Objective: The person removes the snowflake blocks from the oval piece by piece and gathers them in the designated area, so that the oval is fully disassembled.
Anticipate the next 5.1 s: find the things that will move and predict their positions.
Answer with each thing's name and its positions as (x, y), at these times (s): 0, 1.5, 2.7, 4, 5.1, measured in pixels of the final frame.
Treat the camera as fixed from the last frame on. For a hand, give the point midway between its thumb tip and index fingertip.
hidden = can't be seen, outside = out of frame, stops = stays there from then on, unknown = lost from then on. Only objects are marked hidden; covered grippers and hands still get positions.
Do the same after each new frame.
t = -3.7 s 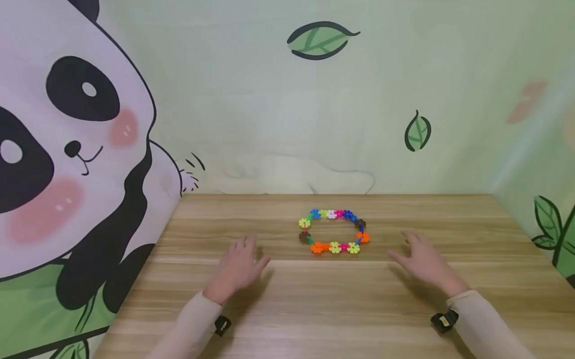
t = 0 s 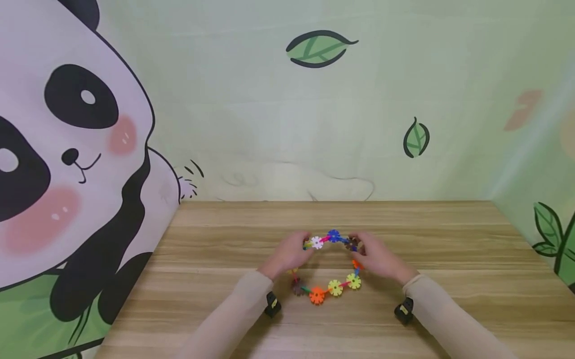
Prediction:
left hand: (309, 237) (318, 238) (316, 239) (312, 244) (319, 230)
right hand: (341, 240) (328, 240) stops

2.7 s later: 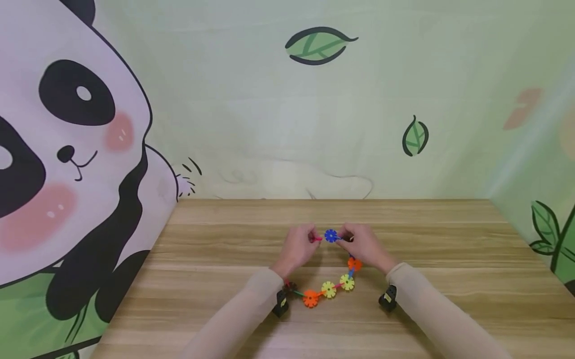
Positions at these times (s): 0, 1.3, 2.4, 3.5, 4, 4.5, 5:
dark blue snowflake block: (331, 236) (331, 236) (328, 236) (325, 239) (324, 239) (323, 239) (317, 236)

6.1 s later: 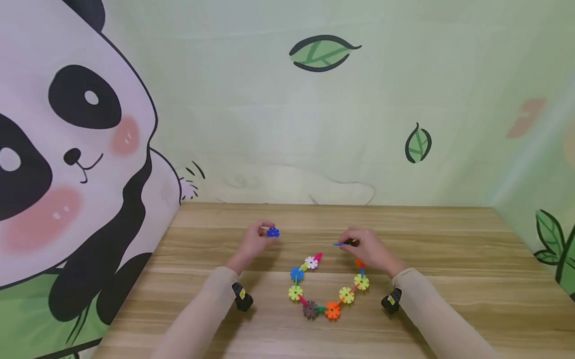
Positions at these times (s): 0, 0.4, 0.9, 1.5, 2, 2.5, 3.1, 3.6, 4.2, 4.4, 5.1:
dark blue snowflake block: (273, 232) (261, 235) (248, 240) (244, 238) stops
brown snowflake block: (352, 242) (354, 242) (352, 242) (351, 241) (350, 242) (350, 242) (350, 241) (348, 241) (345, 243) (344, 243) (337, 243)
left hand: (274, 228) (264, 231) (251, 235) (247, 233) (244, 230) (251, 230) (298, 234) (319, 240) (325, 243) stops

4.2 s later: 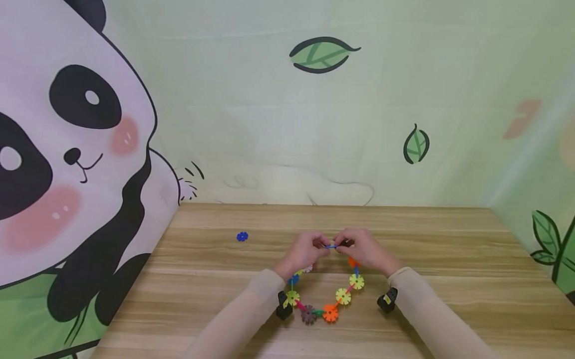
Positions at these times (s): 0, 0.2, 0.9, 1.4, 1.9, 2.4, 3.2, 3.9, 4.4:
light blue snowflake block: (330, 246) (329, 247) (330, 244) (328, 243) (327, 242) (320, 240) (282, 233) (264, 242) (261, 240)
left hand: (324, 243) (324, 243) (325, 241) (324, 241) (324, 239) (318, 237) (283, 228) (266, 236) (263, 236)

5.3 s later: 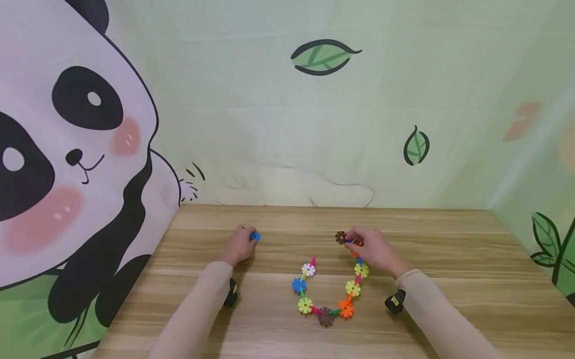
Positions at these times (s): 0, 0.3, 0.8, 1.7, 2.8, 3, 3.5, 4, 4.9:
brown snowflake block: (341, 237) (341, 238) (339, 237) (332, 239) (328, 244) (327, 245) (325, 245) (322, 242) (289, 235)
left hand: (256, 231) (256, 231) (278, 230) (318, 232) (324, 238) (323, 239) (322, 239) (318, 237) (290, 231)

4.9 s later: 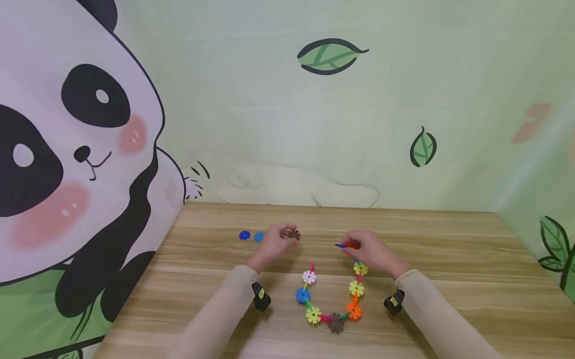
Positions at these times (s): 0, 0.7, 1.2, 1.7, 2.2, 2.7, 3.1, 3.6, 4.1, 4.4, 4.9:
brown snowflake block: (293, 234) (277, 239) (276, 244) (274, 239) stops
left hand: (293, 230) (278, 236) (275, 241) (273, 235) (273, 233) (287, 237) (308, 238) (325, 243) stops

